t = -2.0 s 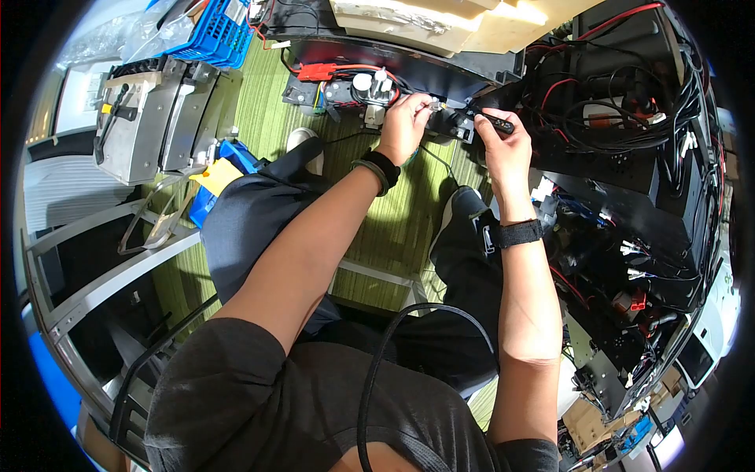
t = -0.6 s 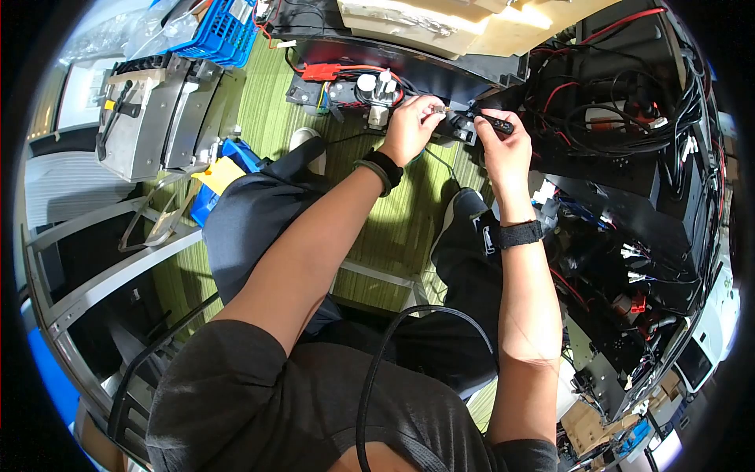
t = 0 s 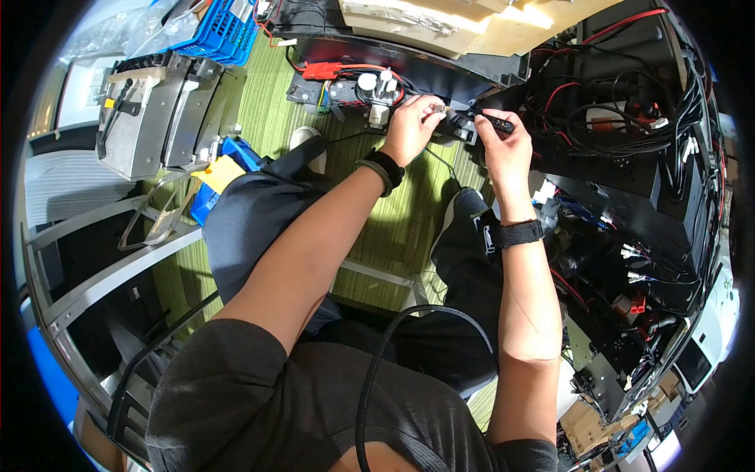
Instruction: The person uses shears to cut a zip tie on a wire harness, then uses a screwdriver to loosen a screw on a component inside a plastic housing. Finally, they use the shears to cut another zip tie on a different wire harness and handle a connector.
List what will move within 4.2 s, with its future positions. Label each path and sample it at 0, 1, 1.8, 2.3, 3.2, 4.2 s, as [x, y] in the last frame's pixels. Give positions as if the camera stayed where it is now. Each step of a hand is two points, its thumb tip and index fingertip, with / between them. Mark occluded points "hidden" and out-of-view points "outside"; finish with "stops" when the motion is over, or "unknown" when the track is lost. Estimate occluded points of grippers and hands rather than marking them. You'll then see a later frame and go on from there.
black pointed tweezer-like tool: [490, 120] [491, 120] [493, 119] [495, 120] [506, 123] hidden
wire harness end with small connector: [439, 109] [440, 109] [442, 108] [453, 107] [460, 107] hidden
left hand: [440, 116]/[439, 105] [443, 117]/[441, 105] [445, 117]/[443, 106] [452, 113]/[452, 103] [450, 125]/[453, 104] [489, 123]/[483, 119]
right hand: [479, 117]/[484, 117] [480, 116]/[485, 118] [482, 116]/[487, 116] [487, 119]/[494, 117] [500, 120]/[506, 117] [474, 130]/[467, 127]

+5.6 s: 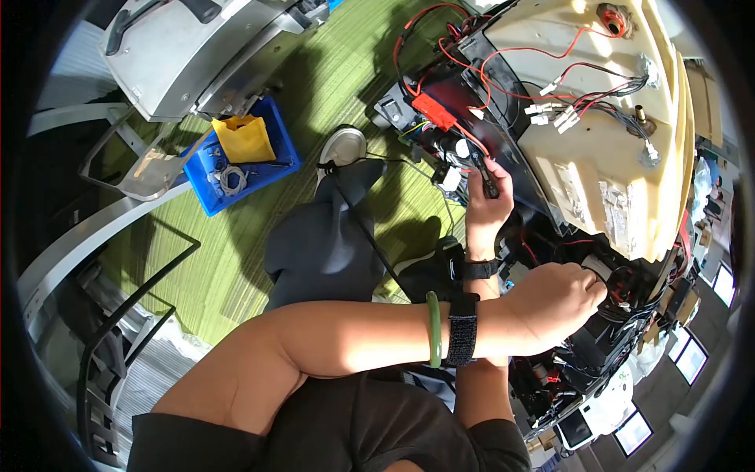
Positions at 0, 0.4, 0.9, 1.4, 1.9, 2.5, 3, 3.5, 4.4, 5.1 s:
black pointed tweezer-like tool: [485, 175] [493, 179] [492, 179] [525, 177] [558, 185] [594, 218] [672, 230] [689, 203] hidden hidden
left hand: [592, 305]/[583, 299] [608, 297]/[596, 293] [615, 297]/[604, 292] [628, 289]/[622, 276] [624, 293]/[626, 278] [630, 298]/[647, 289] [633, 293]/[660, 281] [637, 280]/[660, 270] [650, 249]/[670, 241] [651, 226]/[669, 221]
right hand: [474, 173]/[484, 163] [484, 175]/[494, 169] [482, 175]/[496, 166] [510, 179]/[526, 173] [545, 202]/[562, 193] [544, 263]/[560, 240] [658, 239]/[678, 242] [688, 216]/[700, 207] unknown

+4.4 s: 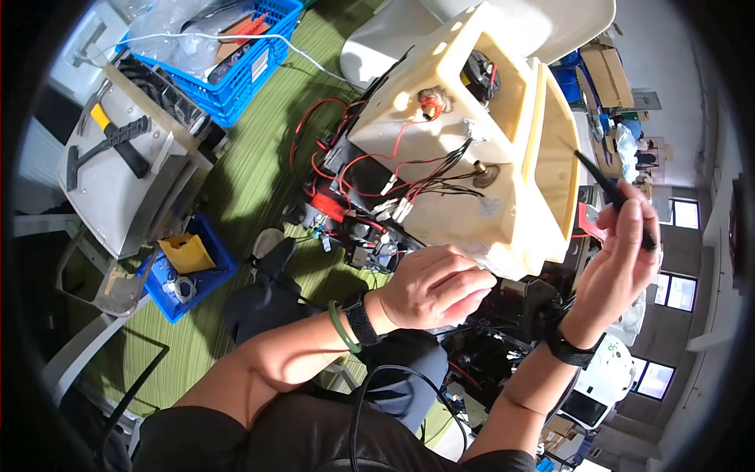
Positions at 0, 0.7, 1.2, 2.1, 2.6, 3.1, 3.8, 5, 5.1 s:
black pointed tweezer-like tool: [611, 192] [548, 76] [526, 72] [525, 64] [526, 64] [524, 65] [527, 62] [534, 62] [535, 62]
left hand: [482, 286]/[492, 278] [488, 265]/[499, 258] [495, 252]/[507, 235] [494, 247]/[504, 235] [492, 244]/[504, 234] [492, 244]/[504, 234] [505, 241]/[522, 228] [487, 54]/[479, 29] [479, 58]/[474, 29]
right hand: [635, 204]/[625, 185] [553, 69]/[549, 72] [531, 66]/[527, 68] [525, 61]/[522, 63] stops

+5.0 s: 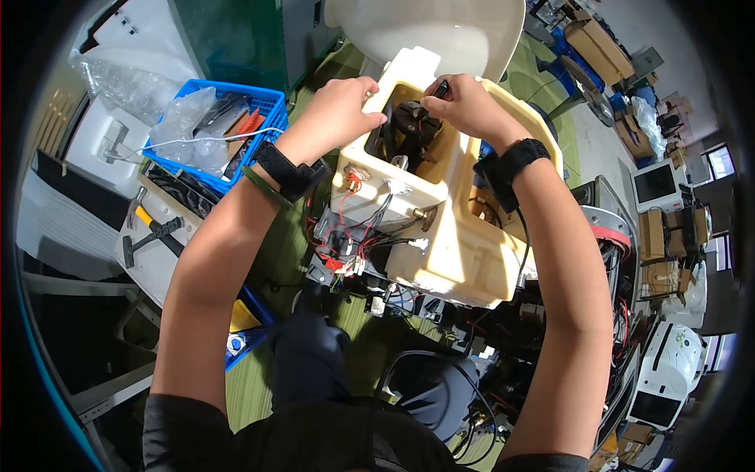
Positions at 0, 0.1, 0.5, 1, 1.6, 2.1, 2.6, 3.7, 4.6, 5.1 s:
black pointed tweezer-like tool: [438, 94] [438, 93] [437, 101] [467, 96] [448, 97] [445, 96] stops
right hand: [425, 100]/[431, 101] [426, 100]/[431, 100] [426, 105]/[431, 100] [465, 93]/[467, 94] [444, 99]/[447, 93] [442, 97]/[446, 92] stops

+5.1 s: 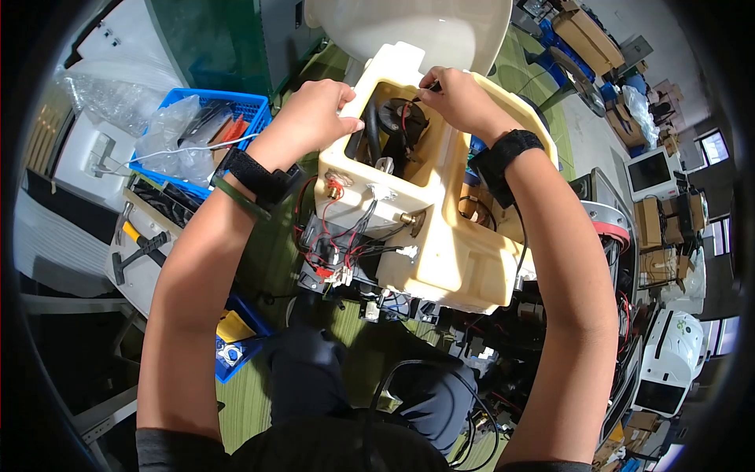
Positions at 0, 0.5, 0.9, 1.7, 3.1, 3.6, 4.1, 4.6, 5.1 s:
black pointed tweezer-like tool: [426, 93] [426, 92] [427, 93] [438, 122] [434, 120] [434, 120] [433, 120] [433, 128] [449, 124]
right hand: [421, 93]/[428, 89] [421, 92]/[429, 90] [424, 93]/[430, 89] [438, 123]/[444, 120] [429, 114]/[443, 120] [429, 114]/[446, 120] [428, 114]/[445, 120] [427, 125]/[437, 126] [440, 126]/[445, 123]

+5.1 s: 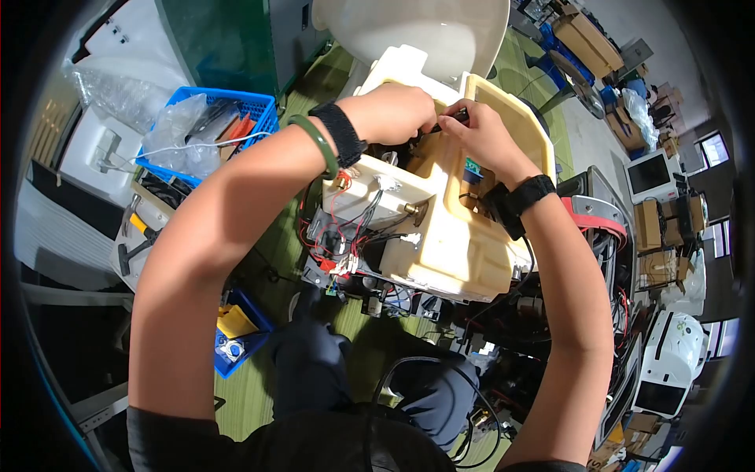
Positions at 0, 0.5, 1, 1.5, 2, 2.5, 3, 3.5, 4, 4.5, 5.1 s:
black pointed tweezer-like tool: [449, 120] [465, 123] [467, 112] [460, 100] [457, 98] [456, 98] [458, 100] [458, 104] [455, 105] [451, 105] [447, 109]
red and black motor lead with white connector: [413, 143] [415, 139] [405, 100] [403, 93] [405, 92] [408, 94] [410, 94] [405, 102] stops
left hand: [410, 133]/[419, 126] [401, 128]/[410, 125] [393, 91]/[396, 89] [384, 88]/[390, 86] [383, 88]/[390, 85] [398, 104]/[392, 101] [404, 106]/[404, 98] [395, 110]/[402, 99] stops
right hand: [441, 122]/[446, 120] [464, 122]/[468, 123] [467, 109]/[468, 108] [463, 99]/[460, 95] [459, 95]/[457, 92] [458, 97]/[455, 93] [461, 101]/[458, 96] [460, 103]/[457, 99] [457, 105]/[456, 101] [452, 104]/[452, 103] [446, 109]/[449, 107]

